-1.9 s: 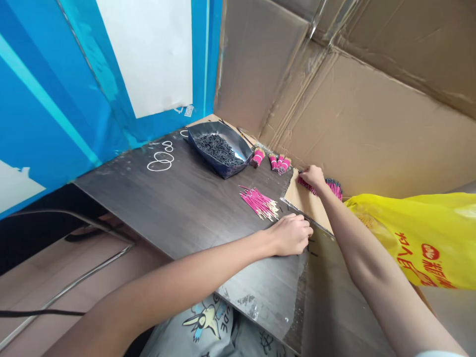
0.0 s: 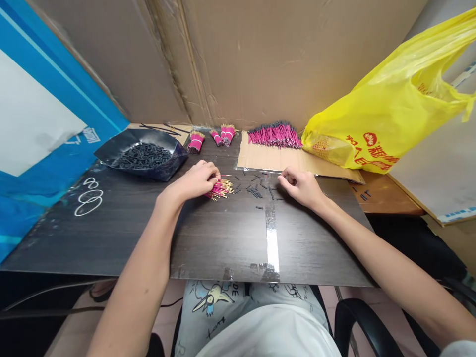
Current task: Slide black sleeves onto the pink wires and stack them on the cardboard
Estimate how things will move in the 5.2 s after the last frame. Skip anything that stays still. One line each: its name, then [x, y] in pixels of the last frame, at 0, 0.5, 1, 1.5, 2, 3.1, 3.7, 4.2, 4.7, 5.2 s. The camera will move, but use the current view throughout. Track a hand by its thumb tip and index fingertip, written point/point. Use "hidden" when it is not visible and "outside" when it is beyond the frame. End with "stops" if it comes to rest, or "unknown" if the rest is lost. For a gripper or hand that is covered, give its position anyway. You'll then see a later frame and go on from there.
small bunch of pink wires: hidden hidden hidden [220, 171] [242, 191] [250, 196] [251, 196] [253, 196] stops
left hand: [219, 179]/[217, 185] [222, 180]/[220, 183] [221, 177]/[218, 182] [224, 174]/[222, 177] [252, 194]/[246, 197] [257, 200]/[254, 202] [261, 203]/[256, 203] [260, 199]/[257, 202] [262, 198]/[257, 202] [266, 202]/[257, 204]
right hand: [281, 179]/[284, 182] [280, 180]/[282, 184] [272, 189]/[273, 190] [262, 195]/[264, 198] [270, 198]/[269, 201] [269, 201]/[267, 199] [268, 201]/[268, 198] [269, 201]/[268, 198] [269, 201]/[268, 199] [266, 205]/[268, 199]

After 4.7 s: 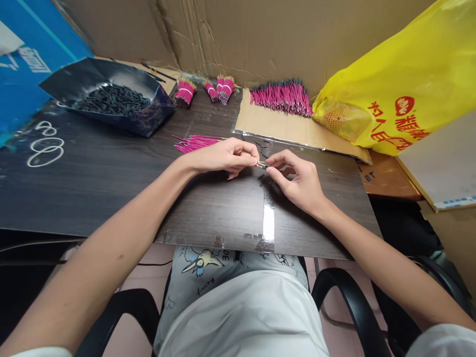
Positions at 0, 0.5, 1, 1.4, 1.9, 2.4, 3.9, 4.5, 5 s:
small bunch of pink wires: [251, 162] [254, 165] [255, 164] [258, 161] [239, 130] [234, 126] [239, 147] [239, 149] [243, 151]
left hand: [261, 166]/[254, 171] [265, 171]/[254, 173] [268, 170]/[258, 171] [273, 166]/[262, 168] [258, 130]/[242, 136] [250, 125]/[240, 132] [254, 153]/[245, 156] [254, 157]/[244, 159] [255, 158]/[249, 160]
right hand: [268, 171]/[267, 168] [265, 174]/[267, 168] [263, 169]/[267, 172] [273, 159]/[270, 169] [260, 179]/[251, 178] [228, 177]/[224, 170] [267, 148]/[259, 150] [264, 152]/[256, 154] [255, 155]/[257, 152]

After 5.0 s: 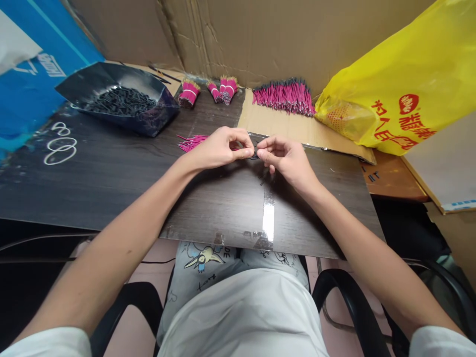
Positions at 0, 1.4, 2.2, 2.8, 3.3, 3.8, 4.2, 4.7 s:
small bunch of pink wires: [244, 150] [254, 146] [254, 144] [253, 139] [256, 141] [309, 113] [269, 89] [255, 99]
left hand: [256, 156]/[250, 159] [265, 150]/[256, 157] [263, 147]/[255, 156] [264, 136]/[256, 149] [265, 133]/[267, 143] [252, 133]/[253, 141] [252, 142]/[253, 150] [252, 145]/[251, 153]
right hand: [256, 154]/[258, 151] [262, 140]/[259, 146] [264, 137]/[260, 144] [268, 131]/[261, 140] [251, 144]/[255, 150] [303, 102]/[303, 109] [270, 84]/[268, 83] [257, 94]/[260, 93]

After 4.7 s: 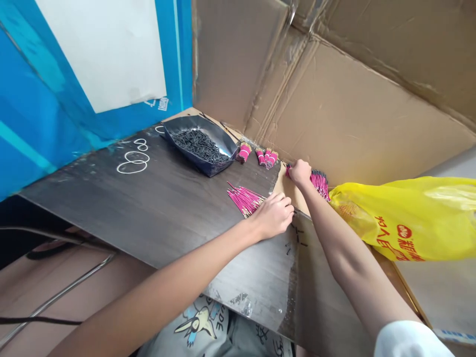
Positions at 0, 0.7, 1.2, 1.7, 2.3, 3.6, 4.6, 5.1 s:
small bunch of pink wires: hidden hidden hidden hidden hidden [271, 182] [282, 216] [282, 216]
left hand: [293, 214]/[287, 218] [281, 198]/[277, 203] [250, 192]/[255, 192] [262, 201]/[258, 202] [262, 200]/[255, 203] [275, 185]/[270, 186] [290, 223]/[281, 223] [291, 224]/[281, 223]
right hand: [292, 170]/[294, 169] [294, 173]/[291, 172] [309, 232]/[304, 231] [305, 231]/[299, 230] [307, 229]/[301, 228] [293, 226]/[292, 228] [298, 226]/[297, 227] [297, 226]/[296, 227]

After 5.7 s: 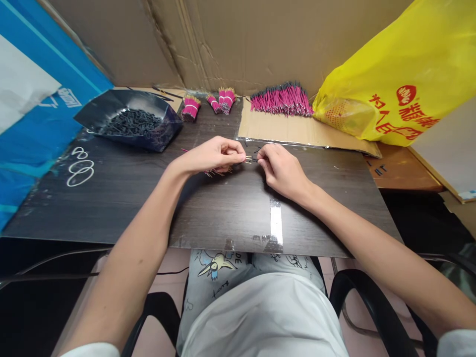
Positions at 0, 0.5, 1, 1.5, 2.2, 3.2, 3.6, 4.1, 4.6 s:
left hand: [250, 161]/[242, 165] [252, 163]/[242, 168] [252, 162]/[242, 167] [252, 165]/[241, 169] [252, 164]/[242, 168] [253, 162]/[246, 166] [257, 162]/[248, 165] stops
right hand: [263, 162]/[261, 164] [263, 160]/[262, 163] [263, 161]/[262, 163] [264, 162]/[260, 164] [263, 162]/[260, 164] [265, 160]/[262, 161] [261, 160]/[262, 158] [259, 163]/[260, 160] [259, 161]/[257, 152]

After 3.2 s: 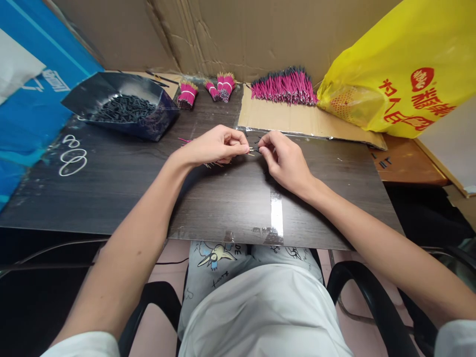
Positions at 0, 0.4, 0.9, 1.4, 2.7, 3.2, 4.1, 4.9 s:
small bunch of pink wires: [240, 149] [243, 148] [246, 149] [247, 146] [252, 144] [254, 146] [256, 146] [259, 145]
left hand: [253, 152]/[245, 156] [257, 152]/[248, 155] [259, 153]/[250, 156] [260, 149]/[249, 154] [264, 143]/[253, 147] [265, 144]/[254, 147] [267, 152]/[257, 157] [267, 152]/[251, 156]
right hand: [265, 151]/[262, 152] [261, 150]/[263, 149] [259, 153]/[261, 150] [260, 151]/[257, 141] [261, 145]/[265, 140] [259, 148]/[266, 141] [264, 140]/[261, 141] [266, 141]/[260, 145]

